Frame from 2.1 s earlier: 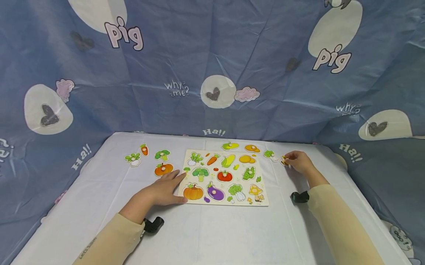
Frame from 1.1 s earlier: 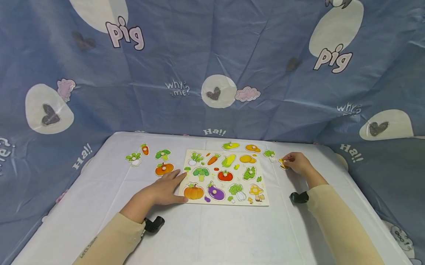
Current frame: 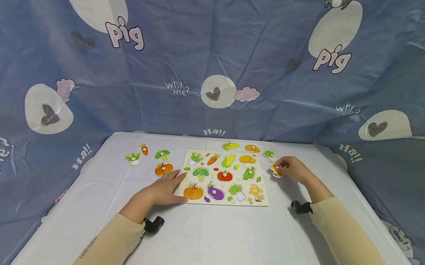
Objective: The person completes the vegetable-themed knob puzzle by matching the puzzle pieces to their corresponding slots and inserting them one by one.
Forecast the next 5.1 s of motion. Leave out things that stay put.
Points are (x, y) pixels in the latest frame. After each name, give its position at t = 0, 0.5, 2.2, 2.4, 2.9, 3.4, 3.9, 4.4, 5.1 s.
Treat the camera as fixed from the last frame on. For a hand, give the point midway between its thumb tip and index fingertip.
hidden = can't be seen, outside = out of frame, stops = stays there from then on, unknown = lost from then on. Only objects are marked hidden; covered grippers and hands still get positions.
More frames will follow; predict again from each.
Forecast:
yellow mushroom puzzle piece: (276, 171) (270, 176) (256, 193) stops
right hand: (270, 168) (265, 174) (250, 192) (249, 193) (250, 192) (251, 191) (258, 182) (263, 172) (267, 160)

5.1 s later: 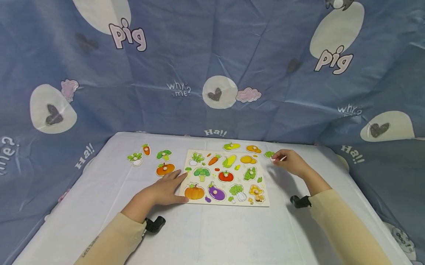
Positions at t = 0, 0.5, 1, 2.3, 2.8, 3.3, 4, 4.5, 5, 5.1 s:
green and white cabbage puzzle piece: (271, 156) (271, 156) (271, 157) (269, 161) (270, 166) (268, 169) (261, 177) (254, 183) (248, 188) (246, 190)
right hand: (268, 161) (268, 156) (268, 156) (266, 161) (266, 165) (264, 169) (258, 177) (252, 184) (245, 189) (243, 189)

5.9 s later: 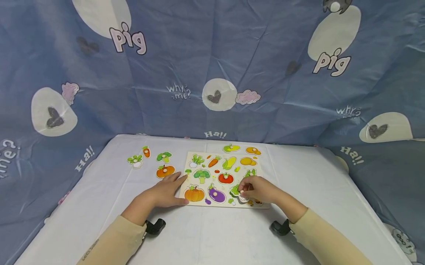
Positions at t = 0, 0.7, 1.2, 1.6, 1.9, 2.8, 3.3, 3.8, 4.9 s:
right hand: (236, 193) (234, 195) (233, 196) (234, 196) (235, 195) (242, 180) (249, 166) (252, 154) (249, 148)

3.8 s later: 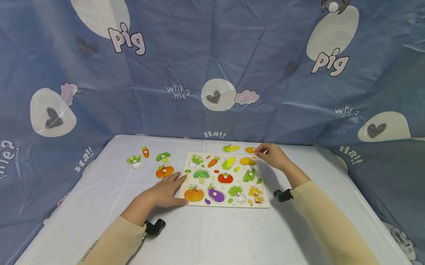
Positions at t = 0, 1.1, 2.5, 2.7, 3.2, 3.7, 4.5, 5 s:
orange-brown potato puzzle piece: (252, 150) (252, 150) (252, 150) (252, 149) (249, 154) (247, 159) stops
right hand: (251, 154) (249, 147) (249, 148) (249, 149) (245, 154) (243, 158) stops

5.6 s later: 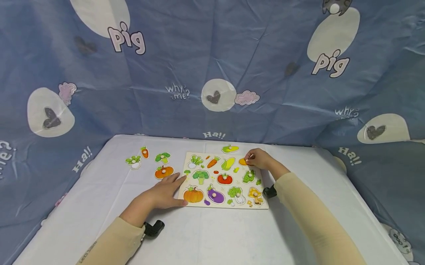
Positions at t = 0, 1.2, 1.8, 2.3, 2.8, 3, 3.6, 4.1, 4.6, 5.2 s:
yellow-green corn puzzle piece: (230, 149) (230, 149) (230, 149) (230, 149) (230, 150) (230, 150) (230, 150) (227, 159) (227, 164) (227, 164)
right hand: (241, 161) (235, 147) (230, 145) (225, 147) (224, 149) (225, 149) (226, 148) (223, 157) (223, 163) (223, 164)

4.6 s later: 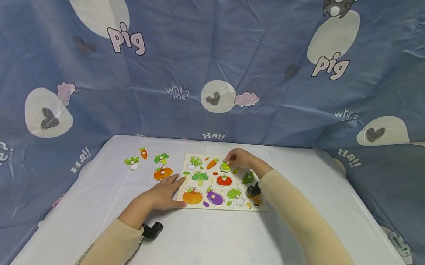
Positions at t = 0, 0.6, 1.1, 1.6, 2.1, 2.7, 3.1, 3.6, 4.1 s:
right hand: (223, 164) (222, 165) (224, 163) (232, 161) (244, 166) (256, 174) (258, 183) (258, 188) (257, 190)

